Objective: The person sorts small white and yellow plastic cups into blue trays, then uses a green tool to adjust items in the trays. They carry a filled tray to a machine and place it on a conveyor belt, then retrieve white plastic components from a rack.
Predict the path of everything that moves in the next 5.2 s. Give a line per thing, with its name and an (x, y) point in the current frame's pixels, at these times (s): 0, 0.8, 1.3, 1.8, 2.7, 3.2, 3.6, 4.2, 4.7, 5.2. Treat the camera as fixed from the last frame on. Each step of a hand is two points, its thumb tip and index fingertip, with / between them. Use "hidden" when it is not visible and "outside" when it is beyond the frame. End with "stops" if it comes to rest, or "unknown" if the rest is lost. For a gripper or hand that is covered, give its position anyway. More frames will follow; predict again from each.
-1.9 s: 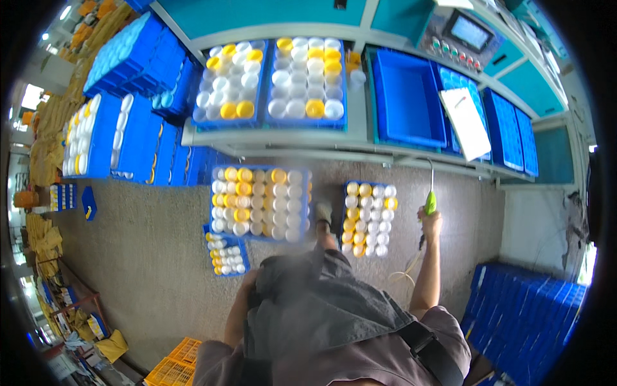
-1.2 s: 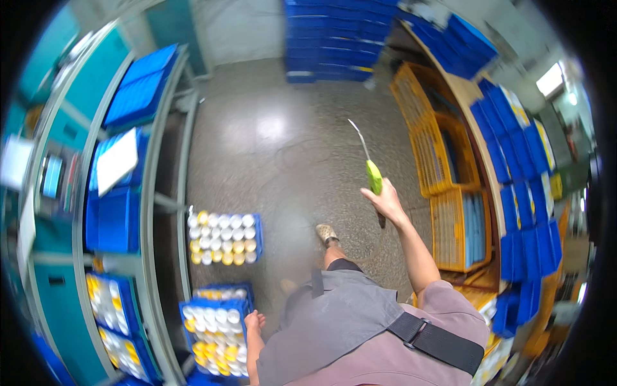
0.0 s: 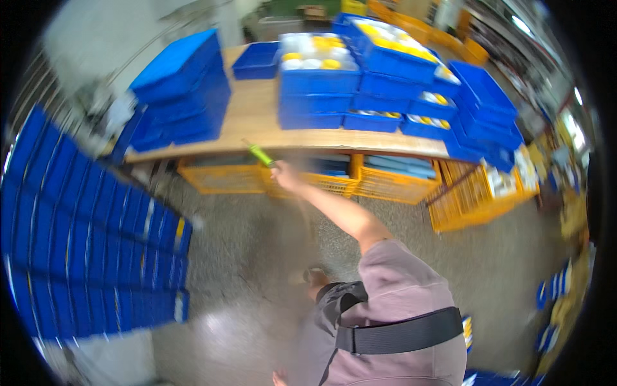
green-handled corded tool: (260, 154) hidden hidden hidden hidden hidden hidden hidden hidden (262, 107)
left hand: (277, 371)/(279, 368) (300, 344)/(301, 342) (348, 375)/(349, 369) outside/(319, 383) outside outside outside outside outside outside
right hand: (274, 166)/(274, 168) (269, 280)/(267, 279) (244, 332)/(244, 328) outside outside outside outside outside outside outside

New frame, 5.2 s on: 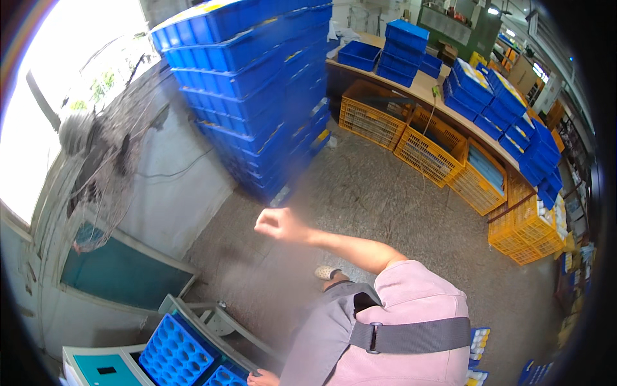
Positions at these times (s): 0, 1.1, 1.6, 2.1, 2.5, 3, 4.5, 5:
small blue plastic bin: (359, 55) (359, 55) (359, 55) (359, 55) (359, 55) (358, 67) (264, 267) (250, 275)
left hand: (256, 366)/(252, 370) (316, 326)/(312, 331) (315, 330)/(315, 332) (304, 245)/(304, 250) (292, 205)/(291, 211) (312, 246)/(312, 258) (373, 299)/(377, 298) outside
right hand: (259, 228)/(262, 225) (436, 158)/(434, 151) (315, 221)/(302, 217) (345, 110)/(347, 110) (360, 72)/(361, 67) (363, 79)/(364, 73) (259, 251)/(259, 253) (244, 315)/(242, 319)

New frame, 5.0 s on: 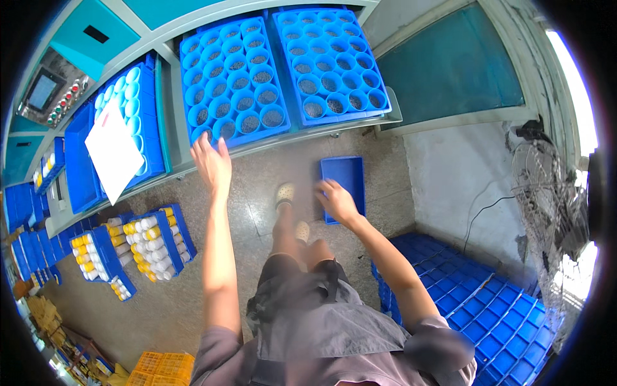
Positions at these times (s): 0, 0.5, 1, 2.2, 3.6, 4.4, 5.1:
pair of blue cups: (213, 132) (207, 146) (309, 220) (330, 164) stops
pair of blue cups: (260, 121) (254, 124) (357, 196) (350, 162) stops
pair of blue cups: (325, 106) (325, 106) (325, 106) (325, 106) (337, 189) (332, 174) (332, 174)
pair of blue cups: (367, 99) (367, 99) (367, 99) (367, 99) (359, 193) (351, 172) (351, 172)
left hand: (221, 143)/(210, 139) (207, 151)/(201, 164) (307, 221)/(301, 226) (342, 152)/(337, 145) (335, 189)/(331, 192) (312, 190)/(313, 193) (228, 136)/(237, 139)
right hand: (323, 196)/(322, 190) (254, 127)/(258, 130) (357, 201)/(363, 202) (361, 168)/(362, 164) (356, 196)/(357, 197) (359, 243)/(359, 245) (325, 199)/(325, 196)

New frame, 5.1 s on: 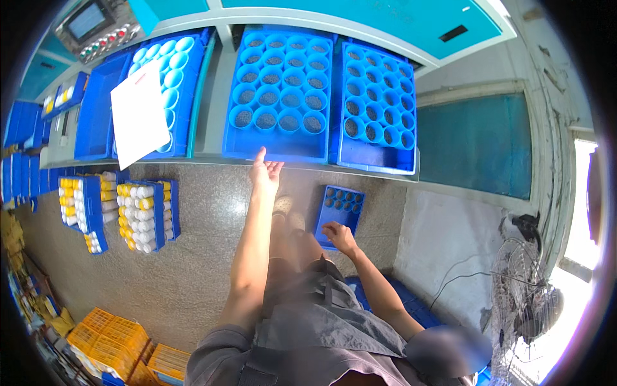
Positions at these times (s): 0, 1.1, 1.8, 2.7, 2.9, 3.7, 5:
blue tray of blue cups: (280, 95) (252, 253) (254, 204) stops
blue tray of blue cups: (377, 106) (377, 106) (377, 106) (379, 107) (377, 108) (345, 197) (136, 330)
left hand: (261, 145)/(266, 149) (262, 304)/(257, 297) (260, 238)/(258, 237) (365, 168)/(364, 166) (366, 163)/(363, 164) (309, 244)/(295, 237) (148, 361)/(145, 365)
right hand: (327, 230)/(326, 227) (309, 226)/(311, 222) (289, 185)/(291, 184) (348, 260)/(346, 256) (373, 224)/(370, 219) (378, 126)/(387, 127) (110, 286)/(114, 275)

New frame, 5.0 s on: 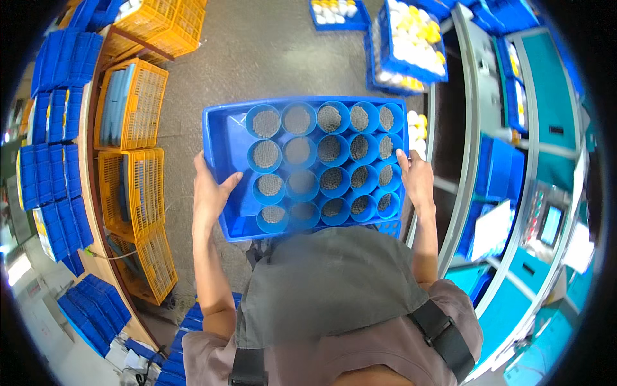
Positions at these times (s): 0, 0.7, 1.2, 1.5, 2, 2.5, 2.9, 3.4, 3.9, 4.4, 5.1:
blue tray of blue cups: (307, 167) outside outside outside hidden hidden hidden hidden hidden hidden hidden
left hand: (241, 183)/(212, 159) outside outside outside unknown
right hand: (400, 159)/(407, 166) outside outside outside outside unknown

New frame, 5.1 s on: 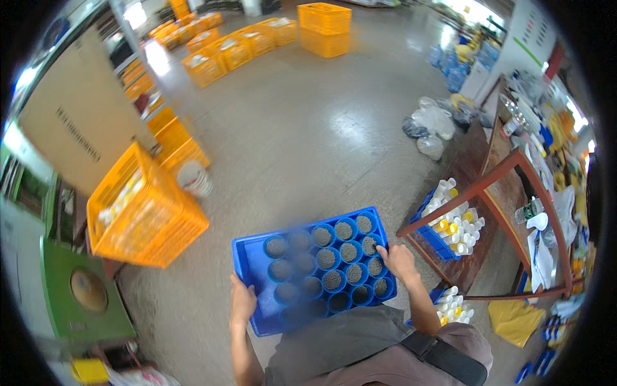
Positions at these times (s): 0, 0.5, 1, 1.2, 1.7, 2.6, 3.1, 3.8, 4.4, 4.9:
blue tray of blue cups: (315, 270) (256, 134) (230, 80) (218, 72) (188, 62) (166, 53) (163, 49) (159, 44) (157, 42) (156, 40)
left hand: (249, 286)/(236, 272) (210, 155)/(202, 147) (202, 90)/(195, 88) (195, 80)/(188, 80) (171, 74)/(164, 76) (154, 60)/(150, 62) (153, 54)/(151, 56) (151, 49)/(149, 50) (149, 45)/(147, 46) (150, 42)/(148, 44)
right hand: (378, 247)/(389, 250) (304, 114)/(316, 118) (266, 68)/(274, 71) (248, 60)/(255, 62) (208, 49)/(213, 50) (179, 44)/(183, 44) (175, 42)/(179, 42) (170, 38)/(171, 37) (167, 37)/(168, 36) (166, 35)/(166, 34)

